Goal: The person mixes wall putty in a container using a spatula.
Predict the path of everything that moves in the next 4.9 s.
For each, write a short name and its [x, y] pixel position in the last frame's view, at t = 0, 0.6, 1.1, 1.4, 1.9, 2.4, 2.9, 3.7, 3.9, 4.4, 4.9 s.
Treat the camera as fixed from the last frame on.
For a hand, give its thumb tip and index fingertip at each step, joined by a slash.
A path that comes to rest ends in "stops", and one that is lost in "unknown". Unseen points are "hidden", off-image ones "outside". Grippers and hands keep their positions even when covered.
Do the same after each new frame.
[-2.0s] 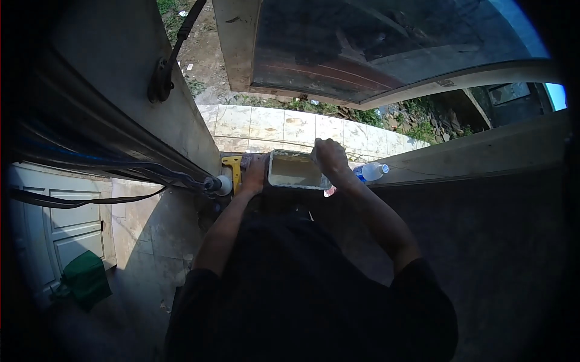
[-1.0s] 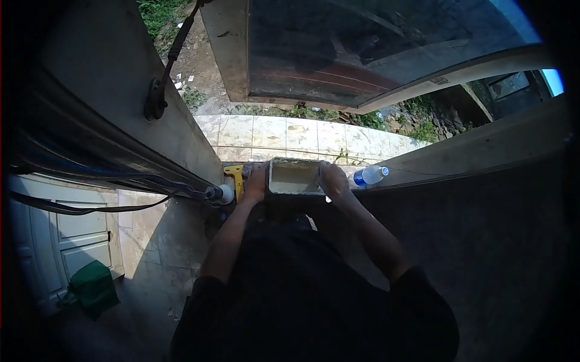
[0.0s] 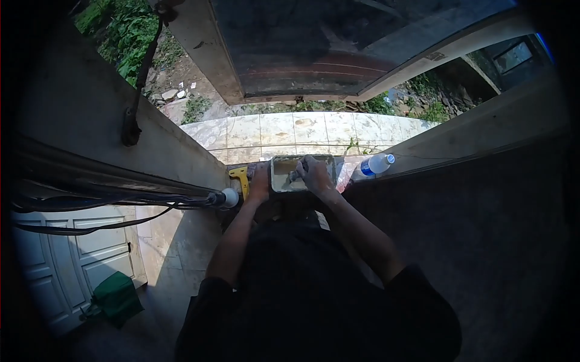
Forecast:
narrow metal putty knife: [295, 175] [296, 169] [319, 168] [316, 173] [295, 175] [317, 171] [300, 175] [306, 174] [325, 172] [311, 169] [313, 169]
right hand: [297, 162]/[301, 164] [296, 161]/[302, 161] [316, 165]/[321, 164] [313, 169]/[318, 169] [298, 167]/[302, 169] [314, 166]/[319, 166] [297, 172]/[303, 171] [317, 162]/[319, 166] [328, 160]/[332, 164] [311, 161]/[314, 164] [316, 157]/[319, 161]

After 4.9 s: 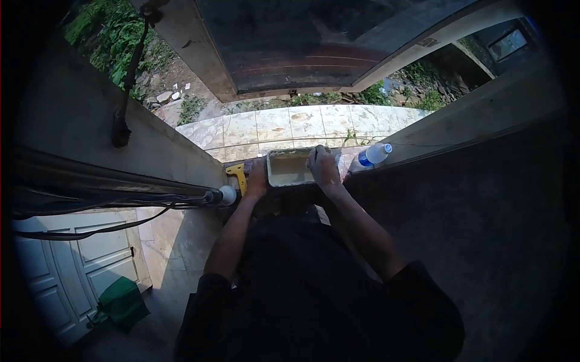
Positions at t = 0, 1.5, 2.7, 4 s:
narrow metal putty knife: [310, 162] [286, 166] stops
right hand: [312, 150]/[315, 154] [282, 159]/[288, 159] [283, 165]/[287, 159] [284, 170]/[284, 161]

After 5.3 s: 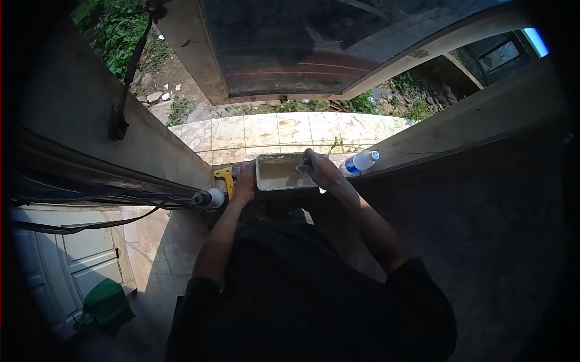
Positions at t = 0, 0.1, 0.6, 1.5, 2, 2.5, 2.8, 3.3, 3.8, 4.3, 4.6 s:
narrow metal putty knife: [302, 168] [305, 168] [301, 171] [290, 170] [281, 168] [285, 170] [282, 170] [294, 169] [292, 169] [292, 170] [281, 167]
right hand: [300, 168]/[306, 162] [301, 168]/[307, 163] [302, 166]/[307, 161] [286, 165]/[291, 160] [282, 163]/[286, 157] [280, 165]/[284, 159] [283, 166]/[286, 159] [292, 166]/[294, 158] [297, 166]/[300, 158] [289, 167]/[292, 160] [284, 165]/[287, 158]

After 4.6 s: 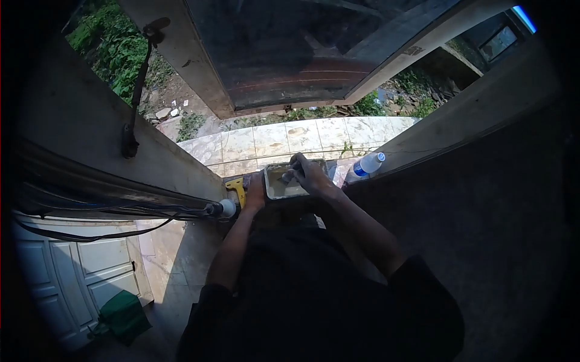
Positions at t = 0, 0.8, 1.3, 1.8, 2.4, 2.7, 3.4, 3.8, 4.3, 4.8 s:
narrow metal putty knife: [289, 176] [300, 176] [312, 176] [333, 182] [324, 188] [310, 205] [287, 199] [282, 188] [295, 182] [295, 181]
left hand: [272, 189]/[270, 171] [273, 189]/[268, 170] [271, 188]/[267, 171] [273, 189]/[267, 176] [300, 214]/[296, 211] [316, 214]/[324, 215] [286, 203]/[286, 208] [283, 185]/[276, 186] [300, 179]/[292, 182] [293, 180]/[288, 184]
right hand: [292, 173]/[294, 166] [305, 172]/[309, 166] [322, 176]/[325, 171] [349, 190]/[351, 184] [342, 199]/[332, 205] [325, 221]/[319, 223] [333, 185]/[331, 192] [331, 189]/[330, 192] [332, 189]/[332, 188] [339, 183]/[341, 179]

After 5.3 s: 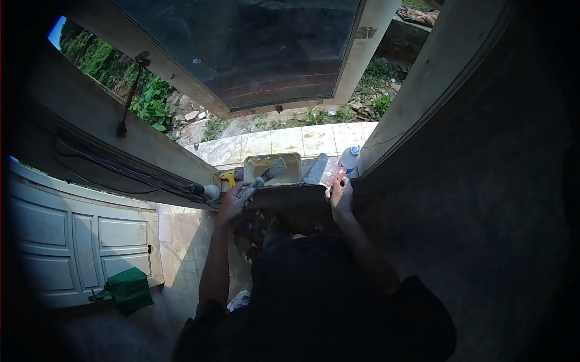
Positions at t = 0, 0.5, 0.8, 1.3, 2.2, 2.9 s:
narrow metal putty knife: [259, 182] [259, 199] [258, 199] [252, 186] [266, 202] [270, 191]
wide red-handled scraper: [325, 173] [296, 175] [301, 173] [290, 179] [303, 156] [293, 170]
left hand: [252, 190]/[255, 186] [264, 207]/[260, 194] [255, 215]/[252, 202] [241, 197]/[250, 193] [256, 213]/[263, 209] [261, 203]/[268, 196]
right hand: [334, 179]/[333, 178] [308, 172]/[309, 175] [316, 171]/[314, 171] [305, 174]/[299, 168] [313, 166]/[314, 156] [307, 179]/[305, 168]

